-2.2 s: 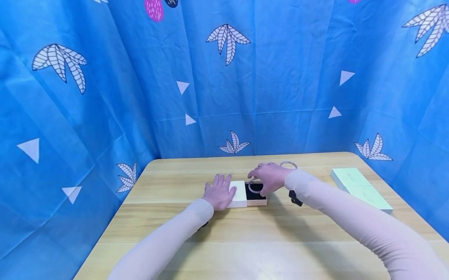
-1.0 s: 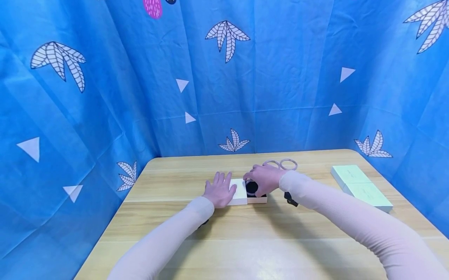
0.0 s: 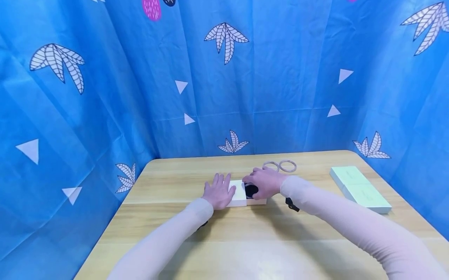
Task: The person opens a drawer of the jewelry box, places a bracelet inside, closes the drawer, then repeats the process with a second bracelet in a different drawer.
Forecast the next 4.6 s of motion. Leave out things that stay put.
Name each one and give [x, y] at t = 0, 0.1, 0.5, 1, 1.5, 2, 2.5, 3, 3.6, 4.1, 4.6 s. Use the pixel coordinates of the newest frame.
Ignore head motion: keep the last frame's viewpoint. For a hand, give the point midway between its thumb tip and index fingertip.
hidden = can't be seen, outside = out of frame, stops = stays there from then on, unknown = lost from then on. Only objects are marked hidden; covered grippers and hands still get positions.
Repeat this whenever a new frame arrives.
right hand: [245, 191] [245, 191] [248, 189] [252, 189] [256, 191] [258, 191] [258, 189] [259, 189] [256, 190] [255, 190] [252, 190]

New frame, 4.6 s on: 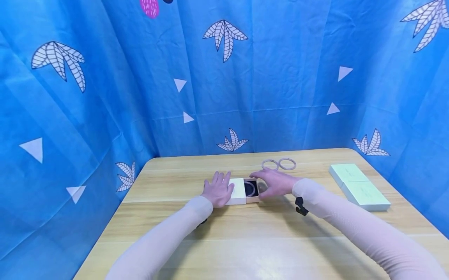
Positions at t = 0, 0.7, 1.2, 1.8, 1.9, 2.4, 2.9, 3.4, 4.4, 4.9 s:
right hand: [251, 187] [249, 187] [246, 187] [243, 187] [242, 187] [241, 186] [240, 185] stops

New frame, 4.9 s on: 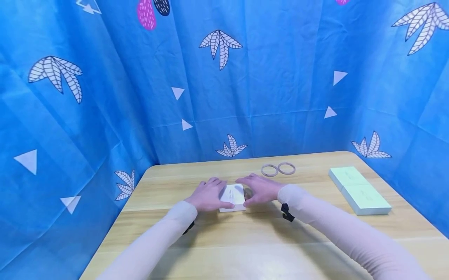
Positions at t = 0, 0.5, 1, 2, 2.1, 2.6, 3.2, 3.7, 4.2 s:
white jewelry box with sliding drawer: [232, 197] [232, 196] [230, 197] [216, 190] [216, 190] [214, 189] [211, 189] stops
left hand: [228, 193] [224, 197] [223, 196] [209, 190] [208, 189] [207, 188] [203, 188] stops
right hand: [236, 194] [236, 195] [234, 195] [219, 189] [219, 188] [217, 187] [214, 186] stops

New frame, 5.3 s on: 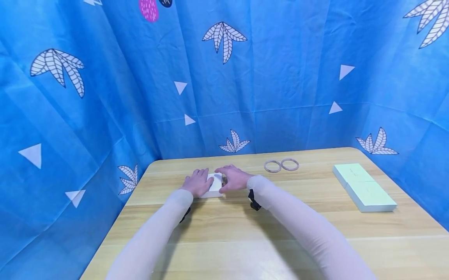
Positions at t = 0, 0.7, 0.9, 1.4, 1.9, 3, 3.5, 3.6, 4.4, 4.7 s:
right hand: [214, 182] [213, 182] [215, 181] [232, 181] [257, 183] [309, 185] [329, 189] [332, 189] [343, 184] [344, 183]

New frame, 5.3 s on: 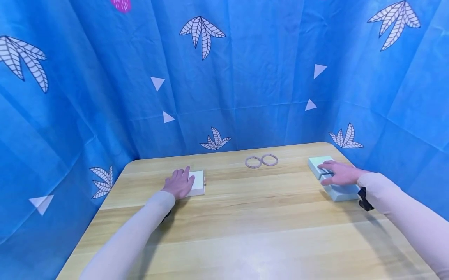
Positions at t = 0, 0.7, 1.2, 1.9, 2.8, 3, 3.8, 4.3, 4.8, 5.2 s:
mint green jewelry box: [340, 189] [343, 189] [342, 187] [341, 190] [339, 189] [339, 189] [330, 185] [319, 184] [309, 183] [299, 182]
right hand: [317, 176] [318, 176] [326, 183] [329, 190] [328, 188] [327, 188] [320, 184] [310, 182] [298, 180] [290, 180]

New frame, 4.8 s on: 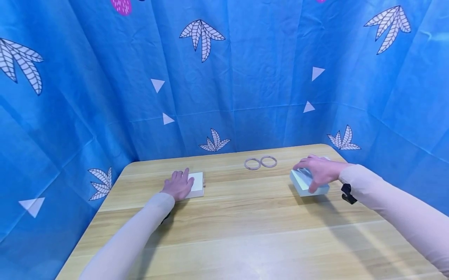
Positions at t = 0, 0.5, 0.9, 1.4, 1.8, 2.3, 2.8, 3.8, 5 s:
mint green jewelry box: [309, 183] [299, 182] [288, 183] [276, 183] [268, 184] [258, 186] [251, 188] [242, 190] [239, 191]
right hand: [298, 182] [289, 181] [278, 182] [266, 182] [257, 183] [248, 186] [241, 187] [232, 191] [228, 191]

